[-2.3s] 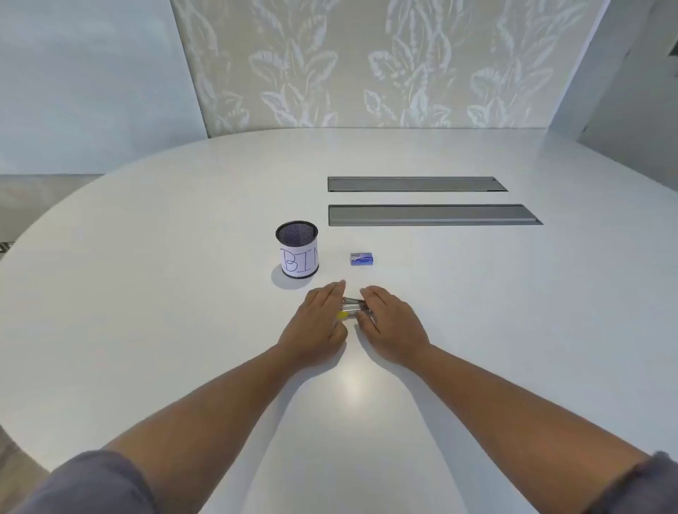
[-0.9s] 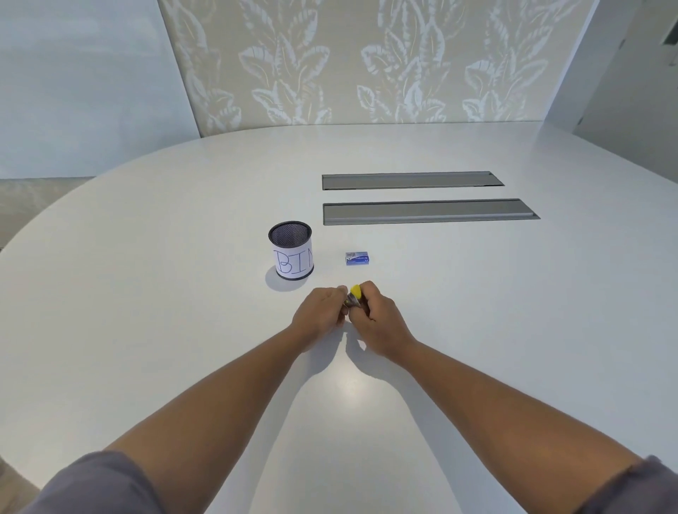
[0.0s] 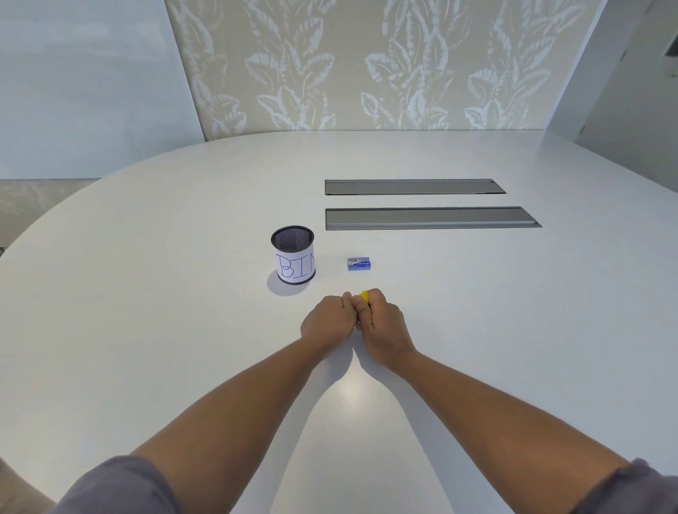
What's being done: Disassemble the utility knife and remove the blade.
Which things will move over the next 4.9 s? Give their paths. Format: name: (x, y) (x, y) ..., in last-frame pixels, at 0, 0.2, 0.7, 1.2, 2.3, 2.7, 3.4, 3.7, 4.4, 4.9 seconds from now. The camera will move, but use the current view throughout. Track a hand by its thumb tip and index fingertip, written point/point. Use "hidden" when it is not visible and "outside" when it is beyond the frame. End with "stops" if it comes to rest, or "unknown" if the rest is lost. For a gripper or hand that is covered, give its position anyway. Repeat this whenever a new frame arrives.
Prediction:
yellow and silver metal stapler: (360, 301) (361, 301) (363, 311) (359, 309) (349, 312) (355, 317) (360, 323) (358, 322) (359, 323) (356, 331)
left hand: (344, 294)/(349, 326) (345, 294)/(347, 326) (343, 292)/(345, 320) (341, 284)/(348, 317) (312, 288)/(320, 302) (316, 295)/(325, 304) (342, 293)/(352, 288) (353, 288)/(353, 288) (350, 290)/(355, 291) (343, 299)/(351, 290)
right hand: (356, 295)/(361, 312) (356, 296)/(362, 311) (371, 292)/(374, 309) (367, 292)/(375, 308) (356, 321)/(369, 316) (367, 328)/(359, 317) (356, 323)/(360, 321) (352, 315)/(355, 309) (355, 316)/(362, 316) (351, 314)/(352, 290)

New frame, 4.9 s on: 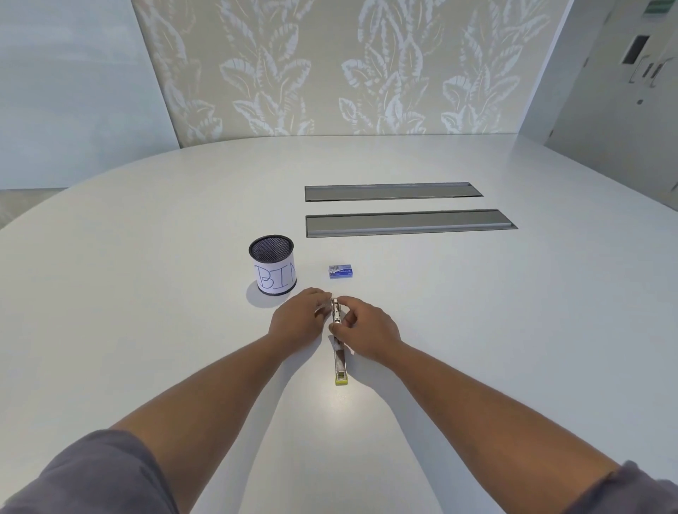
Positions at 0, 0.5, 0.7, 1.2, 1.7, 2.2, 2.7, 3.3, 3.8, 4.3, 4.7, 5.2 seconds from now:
right hand: (333, 324)/(334, 299) (330, 330)/(328, 301) (330, 332)/(328, 302) (331, 331)/(332, 312) (331, 330)/(335, 315) (334, 330)/(334, 308) (343, 310)/(337, 315) (349, 310)/(328, 297) (346, 317)/(334, 320) (339, 310)/(326, 307) (329, 328)/(331, 316) (330, 327)/(337, 322)

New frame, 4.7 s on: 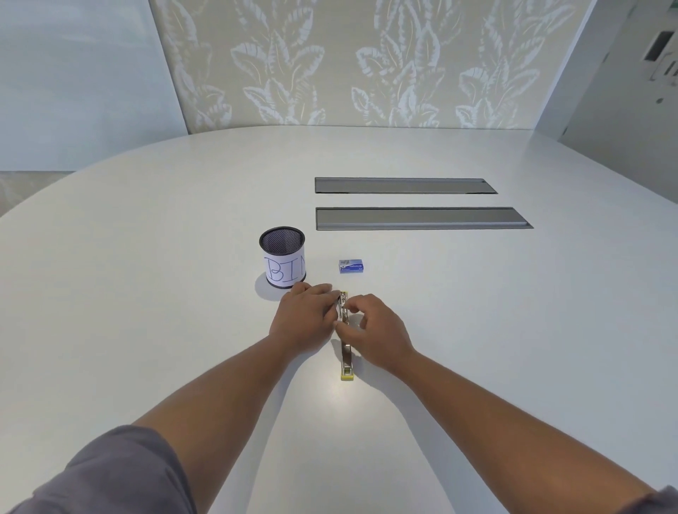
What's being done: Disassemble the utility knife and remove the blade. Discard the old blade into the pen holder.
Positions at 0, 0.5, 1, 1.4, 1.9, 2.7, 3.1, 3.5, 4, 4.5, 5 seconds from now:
left hand: (330, 306)/(339, 294) (332, 302)/(338, 298) (342, 299)/(337, 301) (344, 304)/(339, 300) (343, 307)/(342, 304) (340, 311)/(342, 309) (341, 308)/(340, 305) (302, 238)/(312, 233) (269, 244)/(287, 237) (337, 285)/(341, 278) (343, 296)/(343, 287)
right hand: (339, 324)/(342, 311) (340, 323)/(347, 319) (343, 319)/(350, 321) (345, 320)/(352, 320) (345, 319)/(352, 321) (345, 321)/(354, 323) (345, 320)/(354, 322) (343, 320)/(353, 323) (344, 320)/(353, 324) (343, 319)/(354, 322) (345, 315)/(354, 318)

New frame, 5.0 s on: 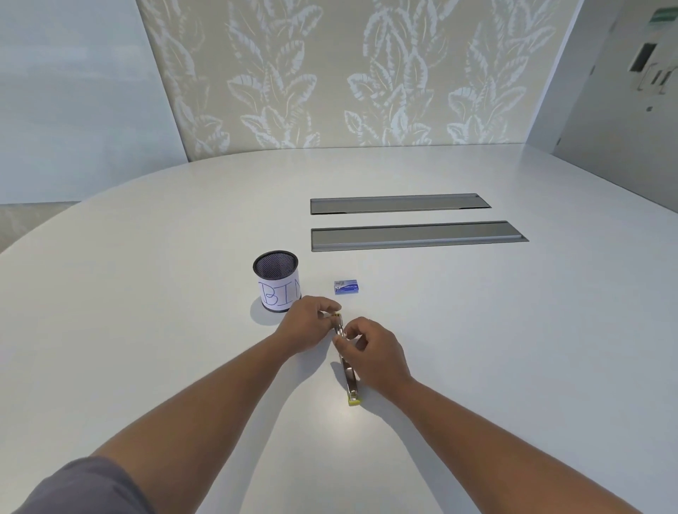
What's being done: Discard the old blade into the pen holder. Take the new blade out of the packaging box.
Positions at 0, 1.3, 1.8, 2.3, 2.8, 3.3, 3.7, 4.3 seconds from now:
left hand: (338, 318)/(338, 309) (343, 292)/(345, 283) stops
right hand: (340, 339)/(349, 341) (358, 292)/(355, 278) (364, 295)/(358, 285) (367, 287)/(361, 282) (363, 285)/(360, 284) (365, 287)/(363, 287) (364, 285)/(364, 284) (361, 287)/(363, 291)

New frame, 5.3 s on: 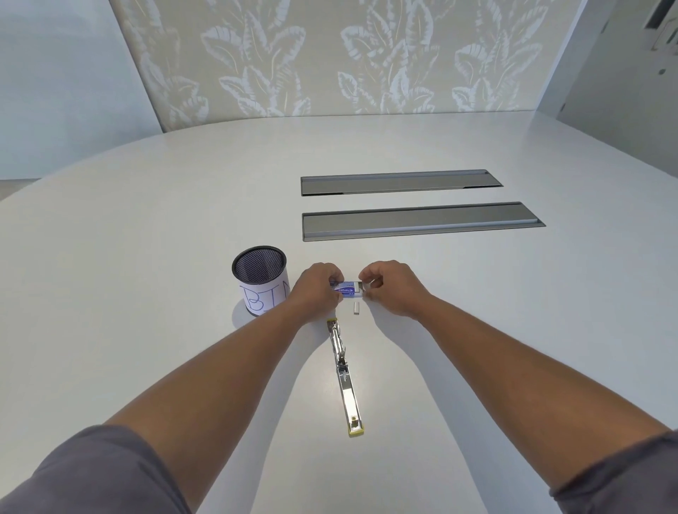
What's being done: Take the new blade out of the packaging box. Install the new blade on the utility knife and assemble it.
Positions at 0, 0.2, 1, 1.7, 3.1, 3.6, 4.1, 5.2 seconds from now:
left hand: (336, 295)/(339, 281) (337, 295)/(340, 282) (340, 295)/(344, 287) (340, 296)/(343, 283) (340, 318)/(343, 308) (331, 330)/(335, 320) (336, 330)/(341, 322) (339, 349)/(336, 340)
right hand: (368, 293)/(362, 282) (369, 295)/(363, 291) (358, 295)/(354, 287) (359, 296)/(359, 286) (361, 329)/(357, 320) (342, 361)/(348, 359) stops

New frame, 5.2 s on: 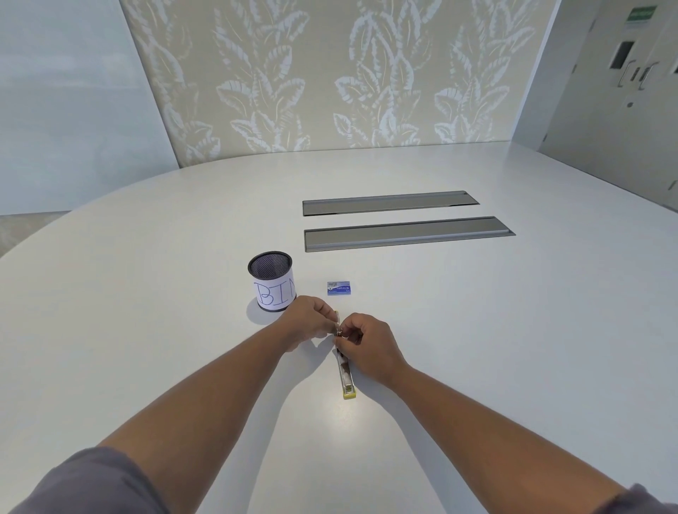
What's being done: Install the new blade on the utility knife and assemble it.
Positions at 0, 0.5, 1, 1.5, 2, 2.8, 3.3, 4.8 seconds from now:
yellow and silver metal stapler: (342, 356) (343, 354) (343, 356) (345, 356) (346, 356) (349, 347) (346, 331) (322, 294)
left hand: (337, 332)/(334, 324) (335, 329)/(332, 315) (329, 320)/(329, 316) (329, 319)/(328, 315) (330, 317)/(329, 314) (339, 325)/(333, 317) (334, 316)/(328, 304) (320, 291)/(317, 289)
right hand: (340, 342)/(343, 339) (341, 341)/(343, 339) (339, 341)/(342, 332) (340, 333)/(335, 326) (340, 329)/(332, 329) (341, 342)/(343, 303) (338, 335)/(344, 303) (333, 302)/(334, 279)

